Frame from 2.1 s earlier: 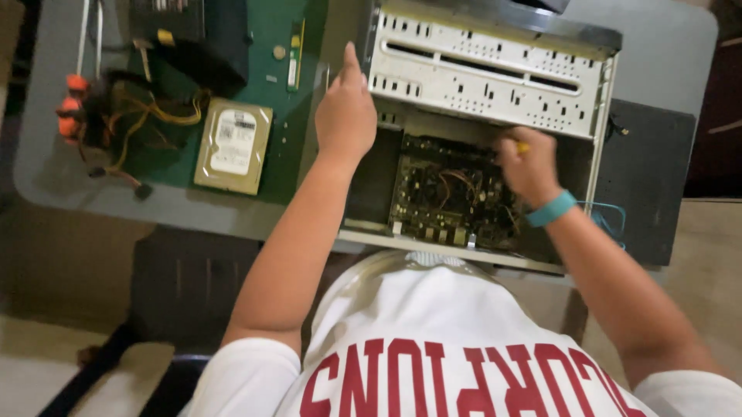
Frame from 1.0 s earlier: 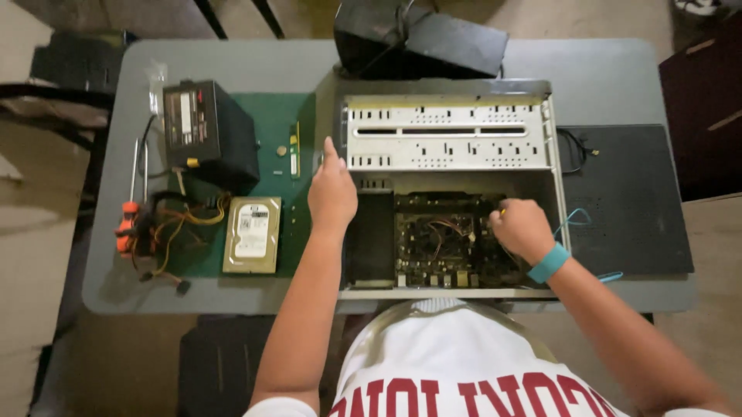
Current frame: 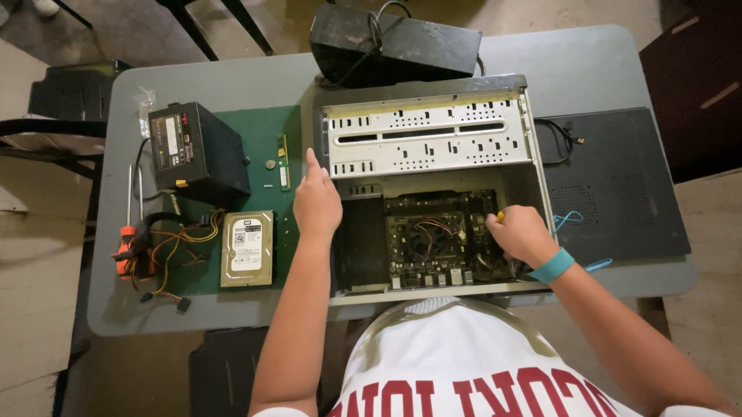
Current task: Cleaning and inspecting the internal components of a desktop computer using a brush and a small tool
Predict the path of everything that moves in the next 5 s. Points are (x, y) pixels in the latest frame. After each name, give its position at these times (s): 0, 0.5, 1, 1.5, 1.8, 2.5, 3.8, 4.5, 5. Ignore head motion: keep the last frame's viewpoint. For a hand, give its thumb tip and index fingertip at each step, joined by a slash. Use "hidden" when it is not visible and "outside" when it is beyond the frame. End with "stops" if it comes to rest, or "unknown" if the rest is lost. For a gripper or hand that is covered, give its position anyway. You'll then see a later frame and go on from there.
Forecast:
paintbrush with blue and yellow handle: (500, 218) (489, 226) (495, 226) (485, 231) (489, 232) (494, 222) stops
right hand: (496, 222)/(503, 239) (478, 240)/(497, 233) (486, 235)/(505, 247) (481, 243)/(495, 242) (484, 240)/(492, 229) (494, 228)/(495, 224) (499, 215)/(500, 218) (497, 216)/(497, 219) (494, 214)/(494, 214)

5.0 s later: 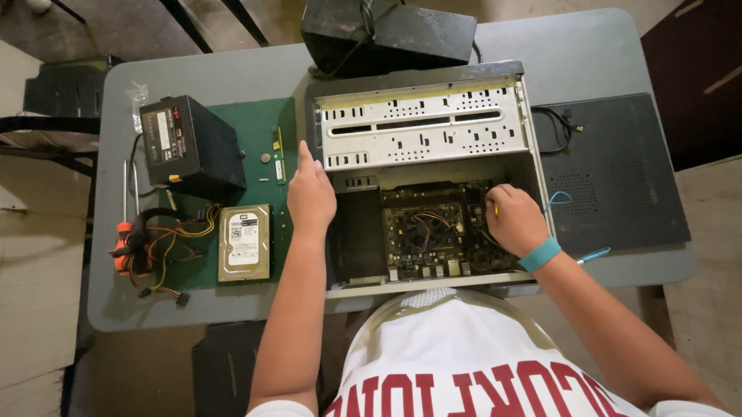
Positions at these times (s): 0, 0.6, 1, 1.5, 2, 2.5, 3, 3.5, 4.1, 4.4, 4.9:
paintbrush with blue and yellow handle: (495, 208) (492, 203) (492, 203) (502, 194) (493, 197) (489, 196) (471, 190) (491, 190) (491, 200) (485, 200) (502, 195)
left hand: (315, 166)/(302, 145) (318, 167)/(301, 146) (334, 169)/(311, 144) (399, 188)/(400, 176) (390, 219)/(380, 216) (391, 221)/(379, 217) (391, 222)/(380, 216) (394, 213)/(387, 204) (364, 160)/(394, 167) (386, 180)/(399, 172) (394, 199)/(402, 189)
right hand: (491, 203)/(491, 203) (485, 202)/(485, 195) (484, 202)/(477, 195) (499, 198)/(492, 196) (490, 193)/(481, 189) (491, 195)/(487, 190) (470, 204)/(464, 195) (489, 198)/(486, 189) (489, 194)/(484, 189) (483, 195)/(476, 190) (502, 190)/(497, 184)

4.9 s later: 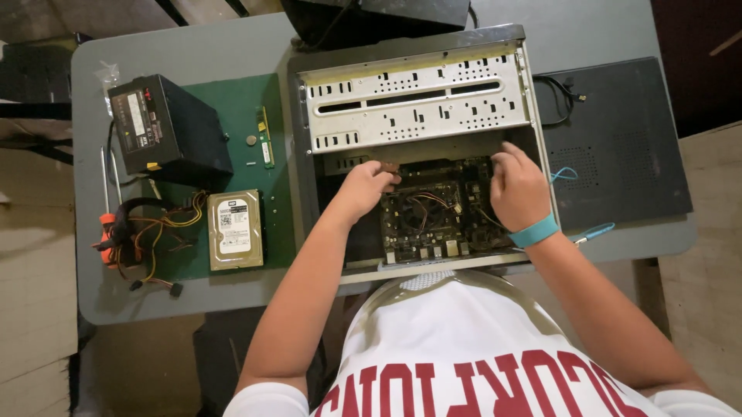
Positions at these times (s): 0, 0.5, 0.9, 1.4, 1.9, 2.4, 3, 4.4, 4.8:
paintbrush with blue and yellow handle: (501, 171) (473, 157) (496, 147) (482, 147) (499, 139) (484, 139) (488, 141) (507, 148) (483, 162)
left hand: (388, 180)/(396, 168) (386, 176)/(395, 164) (391, 180)/(390, 168) (394, 181)/(385, 171) (388, 181)/(381, 171) (388, 184)/(383, 176) (387, 183)/(383, 177) (386, 188)/(384, 183) (387, 193)/(383, 187)
right hand: (501, 166)/(496, 159) (464, 154)/(459, 143) (489, 160)/(509, 154) (481, 159)/(496, 163) (500, 149)/(510, 145) (484, 153)/(493, 149) (486, 156)/(490, 163) (509, 156)/(517, 162) (484, 177)/(489, 159)

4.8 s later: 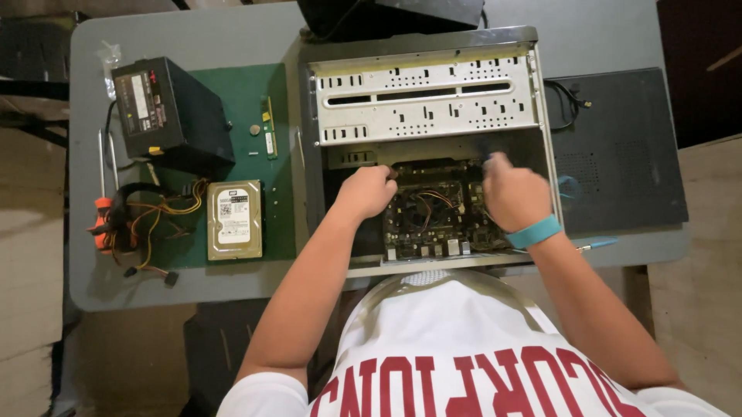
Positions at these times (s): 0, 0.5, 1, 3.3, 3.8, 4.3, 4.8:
paintbrush with blue and yellow handle: (489, 162) (507, 165) (484, 166) hidden (515, 175) (518, 186) (509, 191)
thin internal computer cable: (488, 219) (488, 219) hidden (502, 227) (491, 242) (491, 258) (497, 247)
left hand: (393, 188)/(389, 183) (392, 188)/(385, 180) (393, 189)/(385, 183) (480, 221)/(485, 220) (467, 245)/(456, 253) (468, 262)/(458, 274) (467, 247)/(469, 261)
right hand: (490, 177)/(495, 160) (504, 180)/(522, 156) (476, 177)/(478, 181) unknown

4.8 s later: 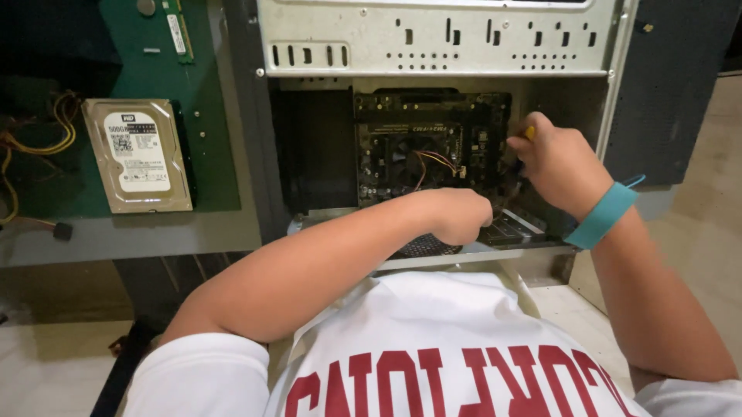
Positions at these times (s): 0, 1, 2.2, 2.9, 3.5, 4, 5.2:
paintbrush with blue and yellow handle: (524, 151) (528, 138) (567, 183) (517, 184) (545, 162) (521, 159) (436, 225)
thin internal computer cable: (496, 220) (505, 195) (500, 179) (500, 162) stops
left hand: (465, 224)/(464, 238) (488, 192)/(491, 203) (488, 168)/(491, 175) (490, 160)/(489, 174) (485, 150)/(469, 156) (488, 142)/(473, 151) (501, 135)/(483, 165)
right hand: (520, 153)/(529, 134) (524, 138)/(541, 137) (562, 152)/(561, 163) (523, 158)/(520, 167) (548, 111)/(536, 153) (546, 116)/(532, 135) (429, 232)/(421, 232)

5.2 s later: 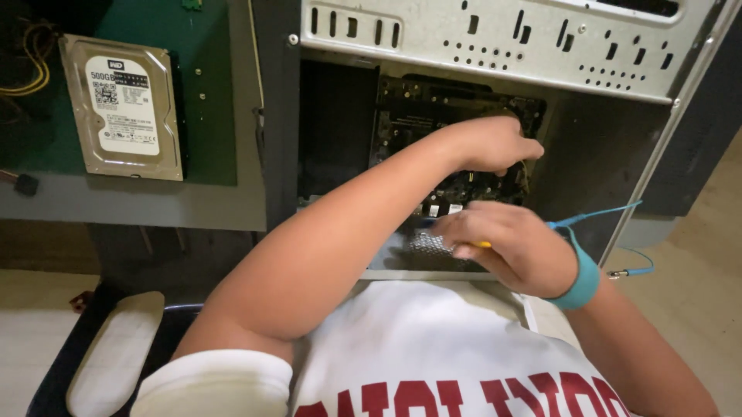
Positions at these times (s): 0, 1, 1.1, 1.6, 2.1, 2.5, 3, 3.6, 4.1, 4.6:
paintbrush with blue and yellow handle: (461, 240) (447, 226) (451, 224) (501, 204) (522, 202) (506, 199) (509, 200) (608, 161) (585, 135) (582, 136)
thin internal computer cable: (525, 174) (524, 177) (525, 181) (521, 167) (519, 172) (523, 175) (521, 174) (517, 184) (516, 189) (528, 192)
left hand: (537, 146)/(510, 175) (538, 149)/(510, 174) (537, 155)/(511, 176) (543, 148)/(510, 167) (538, 158)/(510, 176) (534, 157)/(503, 173) (528, 157)/(508, 169) (499, 167)/(503, 161) (487, 161)/(505, 146) (470, 140)/(461, 120)
right hand: (454, 246)/(443, 244) (443, 236)/(429, 233) (447, 233)/(434, 230) (492, 216)/(478, 207) (511, 211)/(505, 211) (496, 208)/(486, 201) (495, 209)/(486, 202) (612, 146)/(613, 143) (577, 127)/(570, 119) (580, 121)/(578, 127)

